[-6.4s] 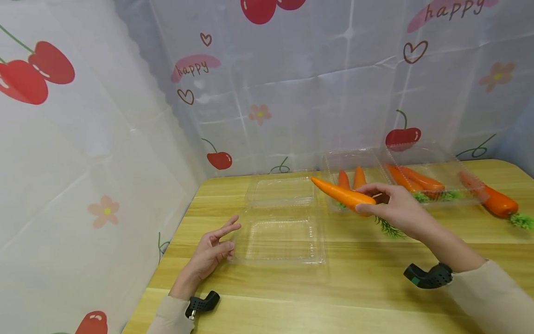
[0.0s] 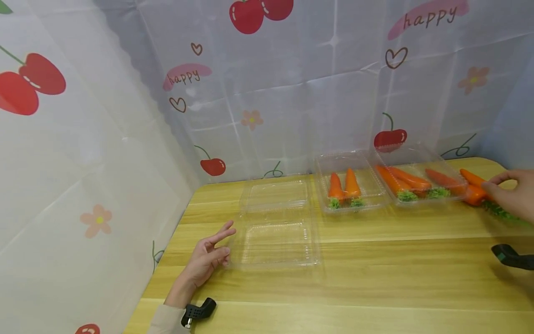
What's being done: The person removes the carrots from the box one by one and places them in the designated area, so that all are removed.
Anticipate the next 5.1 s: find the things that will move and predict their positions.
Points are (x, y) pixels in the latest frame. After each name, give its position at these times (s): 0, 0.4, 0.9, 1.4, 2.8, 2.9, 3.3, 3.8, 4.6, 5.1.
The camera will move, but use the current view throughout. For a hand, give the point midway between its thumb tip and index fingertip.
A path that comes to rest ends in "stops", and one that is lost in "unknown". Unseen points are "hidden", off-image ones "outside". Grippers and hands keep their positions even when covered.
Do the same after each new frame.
long orange toy carrot: (477, 181) (490, 189) stops
clear plastic clamshell box: (275, 225) (275, 225) (275, 225) (275, 225) (273, 226) (271, 226) (263, 224) (248, 222) (225, 222) (213, 223)
right hand: (495, 183) (469, 177) (425, 184) (385, 204) (313, 231) (311, 231) (300, 229) (282, 226) (254, 225) (241, 224)

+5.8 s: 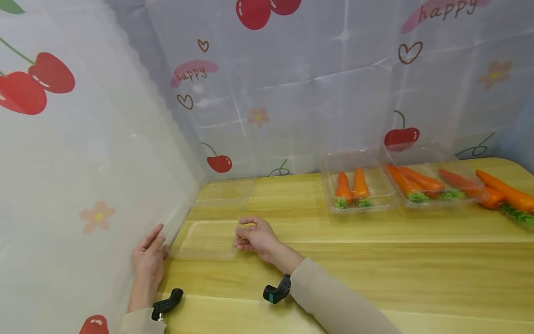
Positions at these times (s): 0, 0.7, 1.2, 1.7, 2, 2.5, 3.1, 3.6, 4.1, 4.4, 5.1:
clear plastic clamshell box: (358, 182) (358, 182) (358, 182) (358, 182) (358, 182) (358, 182) (358, 182) (358, 182) (354, 184) (351, 186) (345, 195)
light orange toy carrot: (360, 185) (360, 185) (360, 185) (360, 185) (360, 185) (360, 185) (360, 185) (360, 184) (355, 186) (351, 188) (343, 193)
dark orange toy carrot: (343, 187) (343, 187) (343, 187) (343, 187) (343, 187) (343, 187) (343, 187) (343, 187) (339, 190) (336, 193) (331, 203)
left hand: (165, 229) (161, 225) (174, 220) (226, 217) (264, 220) (303, 220) (324, 205) (329, 198) (331, 203) (331, 207) (322, 209)
right hand: (240, 226) (259, 233) (278, 234) (310, 231) (321, 229) (336, 222) (347, 216) (349, 212) (345, 216) (341, 219) (344, 233)

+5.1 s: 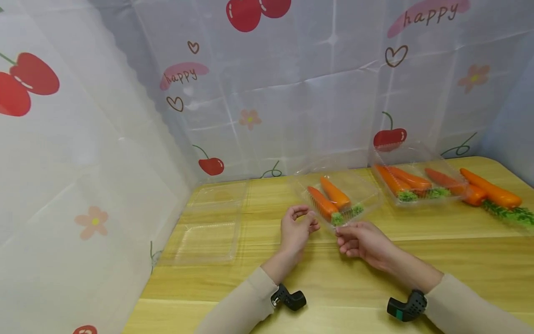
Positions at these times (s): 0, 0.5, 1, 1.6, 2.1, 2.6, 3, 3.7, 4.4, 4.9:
clear plastic clamshell box: (336, 195) (332, 203) (332, 207) (333, 207) (332, 207) (332, 209) stops
light orange toy carrot: (335, 193) (331, 199) (329, 203) (330, 204) (328, 205) (325, 207) stops
dark orange toy carrot: (323, 203) (321, 211) (323, 217) (328, 219) (328, 220) (328, 223) stops
left hand: (314, 209) (301, 208) (286, 209) (290, 211) (291, 217) (292, 225) (291, 227) stops
right hand: (336, 233) (345, 242) (363, 245) (378, 243) (381, 237) (385, 231) (383, 235) (381, 239) (381, 238) (381, 234)

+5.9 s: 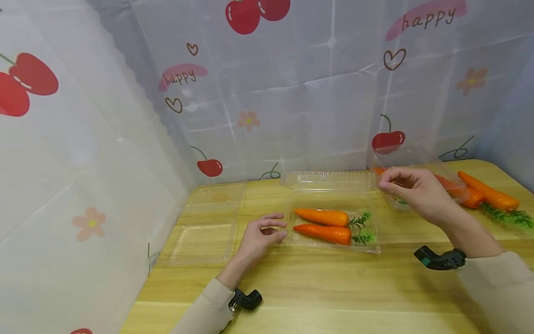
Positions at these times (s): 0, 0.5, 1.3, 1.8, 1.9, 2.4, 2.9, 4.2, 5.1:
clear plastic clamshell box: (330, 209) (332, 207) (331, 210) (329, 215) (328, 217) stops
light orange toy carrot: (324, 217) (323, 221) (322, 227) stops
dark orange toy carrot: (325, 233) (325, 237) (323, 245) stops
right hand: (382, 188) (378, 174) (369, 179) (363, 190) (362, 191) (361, 194) (360, 190) (320, 216) (325, 231)

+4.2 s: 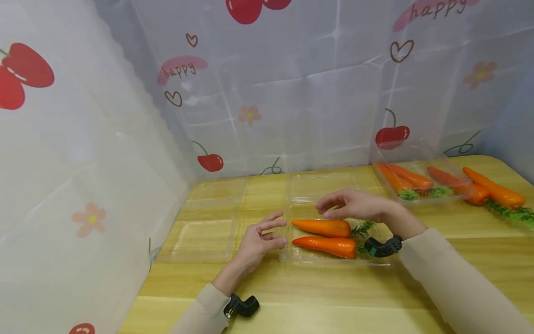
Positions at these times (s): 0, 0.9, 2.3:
light orange toy carrot: (324, 227) (324, 227) (339, 204)
right hand: (323, 214) (327, 229) (343, 205)

